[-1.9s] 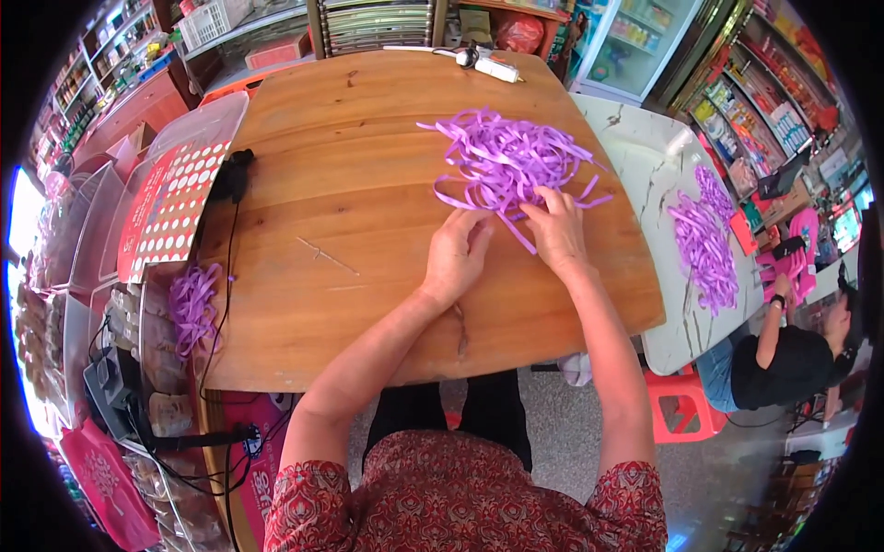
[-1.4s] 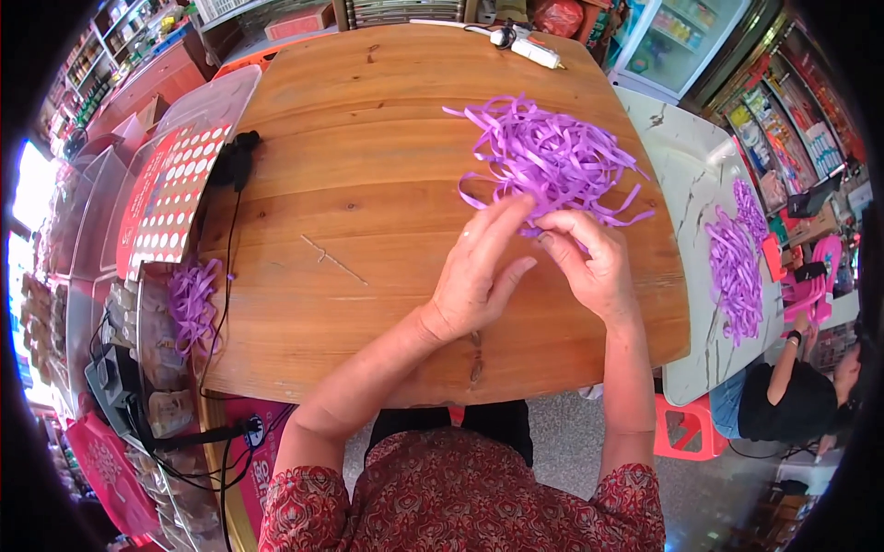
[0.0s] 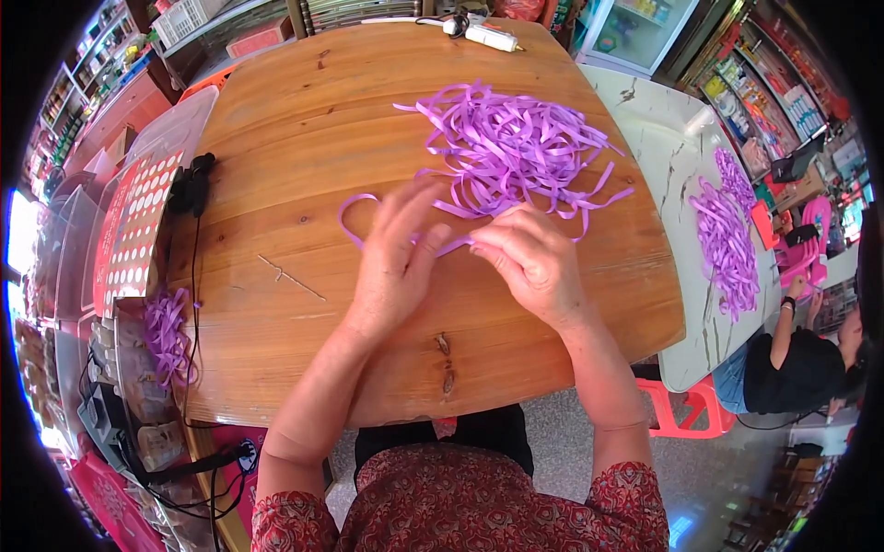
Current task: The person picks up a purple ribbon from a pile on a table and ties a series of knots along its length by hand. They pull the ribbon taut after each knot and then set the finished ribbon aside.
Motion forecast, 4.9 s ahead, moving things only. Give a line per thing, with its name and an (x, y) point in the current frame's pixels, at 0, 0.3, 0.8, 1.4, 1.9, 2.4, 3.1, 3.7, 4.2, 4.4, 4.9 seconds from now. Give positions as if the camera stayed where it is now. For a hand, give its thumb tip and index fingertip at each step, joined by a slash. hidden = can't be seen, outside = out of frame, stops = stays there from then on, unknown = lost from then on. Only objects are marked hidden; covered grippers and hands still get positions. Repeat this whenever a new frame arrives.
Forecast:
purple ribbon with clasp: (450, 246) (409, 263) (386, 274) (321, 277) (328, 282) stops
tangled pile of purple ribbons: (511, 145) (511, 145) (407, 144) (375, 144) stops
left hand: (444, 220)/(444, 204) (412, 219)/(421, 231) (365, 194)/(370, 198) (440, 229)/(439, 224) (473, 268)/(469, 262) (463, 247)/(464, 238) (461, 243)/(468, 245) (470, 261)/(470, 257) (467, 252)/(462, 248) (466, 253)/(463, 247) (458, 256)/(461, 243)
right hand: (484, 244)/(486, 232) (540, 162)/(551, 133) (409, 111)/(426, 88) (474, 252)/(451, 221) (510, 291)/(507, 282) (493, 251)/(480, 217) (479, 258)/(471, 234) (486, 252)/(473, 226) (479, 253)/(479, 242) (480, 247)/(482, 244) (483, 242)/(479, 232)

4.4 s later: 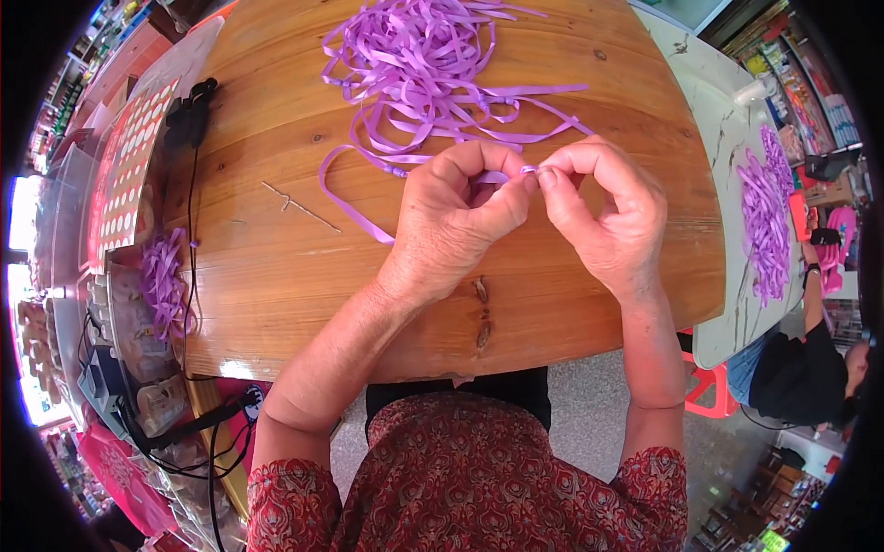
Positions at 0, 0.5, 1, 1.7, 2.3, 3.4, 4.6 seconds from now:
purple ribbon with clasp: (354, 213) (350, 214) (351, 210) (399, 183) (355, 212) (354, 219) (514, 187)
left hand: (528, 183)/(524, 175) (523, 185)/(526, 169) (526, 185)/(528, 172) (509, 206)/(508, 196) (520, 192)/(523, 182) (526, 200)/(523, 199) (328, 76)/(312, 54)
right hand: (547, 177)/(552, 174) (551, 172)/(547, 159) (553, 187)/(556, 168) (543, 217)/(552, 215) (557, 214)/(570, 158) (571, 226)/(580, 197) (605, 221)/(599, 195)

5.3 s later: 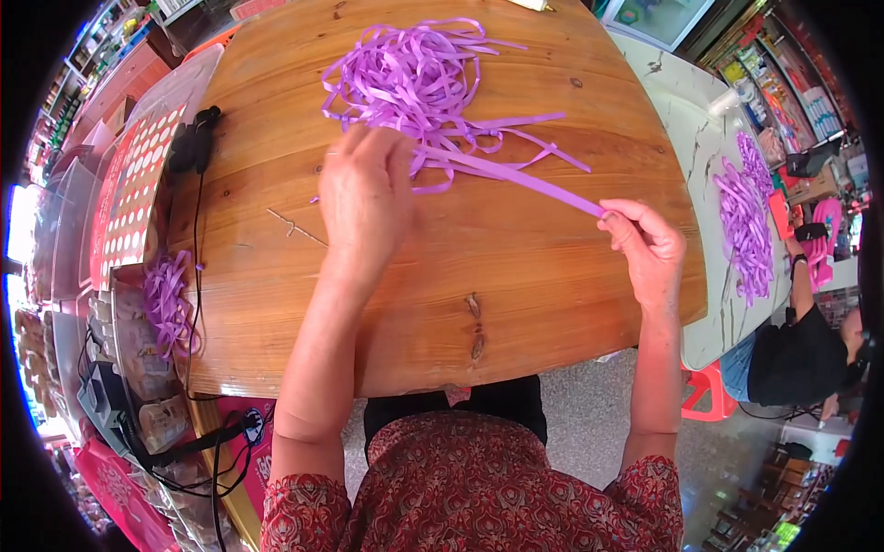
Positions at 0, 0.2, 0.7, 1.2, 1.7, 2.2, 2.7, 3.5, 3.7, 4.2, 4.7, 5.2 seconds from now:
purple ribbon with clasp: (504, 172) (503, 191) (416, 211) (411, 232) (403, 229) (401, 227) (416, 219) (416, 221) (420, 218) (416, 208) (418, 211) (422, 205)
left hand: (408, 157)/(399, 139) (469, 190)/(483, 137) (526, 236)/(523, 231) (549, 260)/(552, 239) (526, 232)/(527, 227) (530, 246)/(531, 238) (528, 234)/(530, 224) (526, 223)/(526, 219) (524, 223)/(529, 225) (521, 226)/(520, 226) (520, 227)/(520, 224) (521, 221)/(517, 213)
right hand: (609, 216)/(604, 199) (570, 233)/(565, 219) (567, 236)/(563, 219) (566, 237)/(561, 222) (605, 234)/(607, 206) (566, 247)/(563, 234) (564, 253)/(547, 229) (535, 234)/(539, 201) (534, 242)/(529, 214) (545, 245)/(532, 218) (540, 233)/(547, 223) (546, 223)/(551, 214)

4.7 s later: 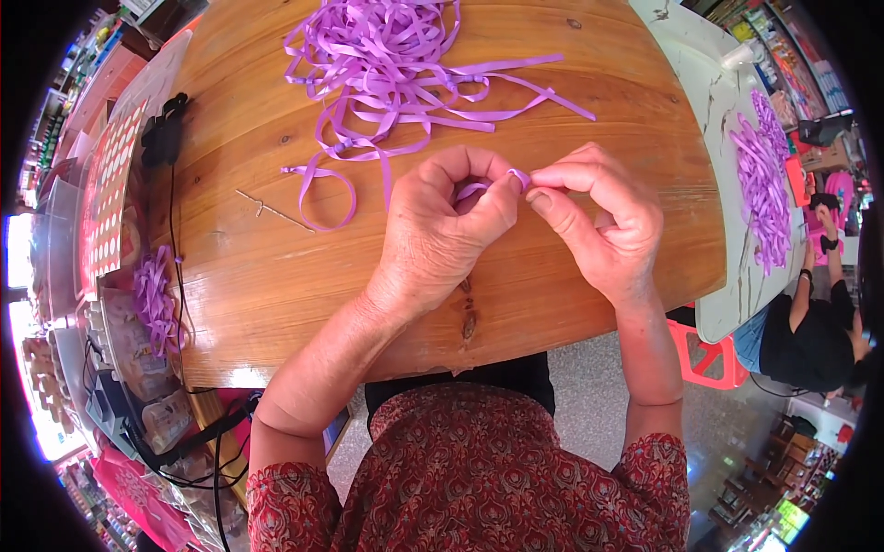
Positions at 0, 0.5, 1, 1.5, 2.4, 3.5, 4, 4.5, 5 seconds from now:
purple ribbon with clasp: (387, 174) (389, 166) (389, 167) (391, 168) (399, 166) stops
left hand: (513, 186)/(512, 182) (511, 179)/(508, 169) (514, 183)/(512, 166) (519, 186)/(518, 169) (513, 181)/(520, 175) (506, 181)/(522, 175) (507, 178)/(519, 177) (536, 204)/(534, 180) (523, 189)/(520, 178)
right hand: (537, 192)/(545, 181) (544, 180)/(550, 170) (533, 181)/(542, 167) (534, 182)/(544, 177) (542, 186)/(540, 174) (544, 196)/(549, 178) (550, 187)/(553, 187) (565, 196)/(574, 185) (573, 185)/(585, 146)

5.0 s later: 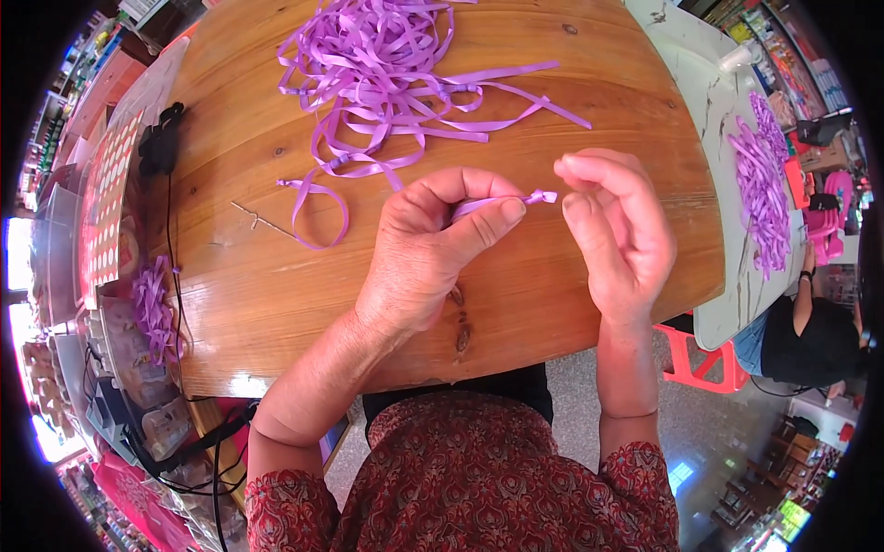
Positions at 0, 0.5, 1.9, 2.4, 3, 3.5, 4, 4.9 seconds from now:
purple ribbon with clasp: (394, 179) (393, 190) (482, 269) (598, 338) (639, 274) (670, 287) (613, 353) (506, 358)
left hand: (514, 204)/(511, 193) (521, 226)/(519, 215) (453, 273)/(462, 277) (544, 356)/(532, 334) (231, 298)/(235, 289) (214, 279)/(227, 271) (285, 244)/(298, 224) (464, 278)/(481, 280)
right hand: (566, 199)/(578, 159) (567, 234)/(566, 218) (458, 286)/(427, 240) (661, 328)/(670, 331) (783, 282)/(785, 269) (815, 299)/(817, 283) (805, 290)/(812, 269) (473, 301)/(460, 258)

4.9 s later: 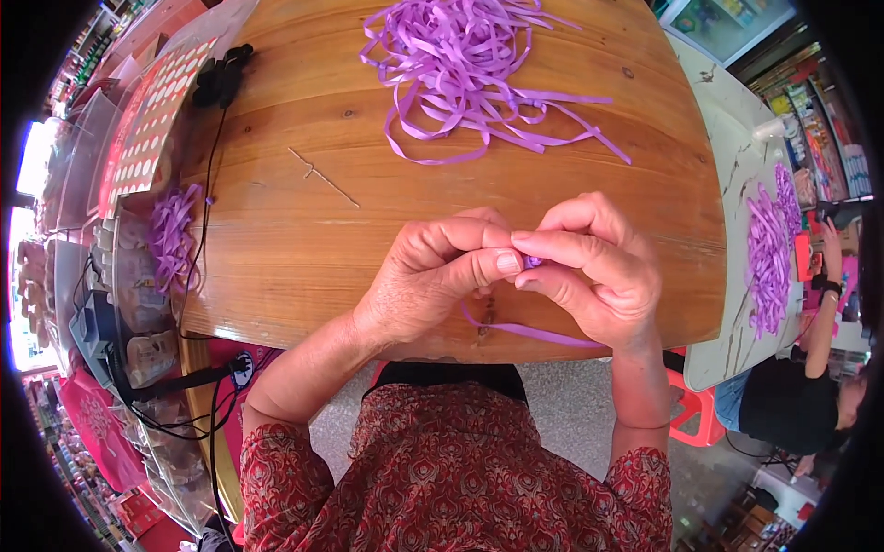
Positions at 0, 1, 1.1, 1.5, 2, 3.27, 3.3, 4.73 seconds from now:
purple ribbon with clasp: (539, 334) (520, 317) (521, 321) (518, 320) (504, 325) (506, 316) (506, 316) (499, 324)
left hand: (515, 257)/(527, 263) (496, 244)/(505, 237) (498, 242)/(506, 233) (479, 224)/(483, 211) (477, 196)/(490, 200) (487, 226)/(490, 213) (487, 226)/(489, 214) (489, 241)/(494, 243)
right hand: (518, 280)/(521, 236) (512, 254)/(522, 223) (515, 251)/(519, 219) (548, 220)/(537, 191) (531, 213)/(510, 202) (520, 234)/(525, 213) (520, 234)/(525, 213) (508, 259)/(517, 227)

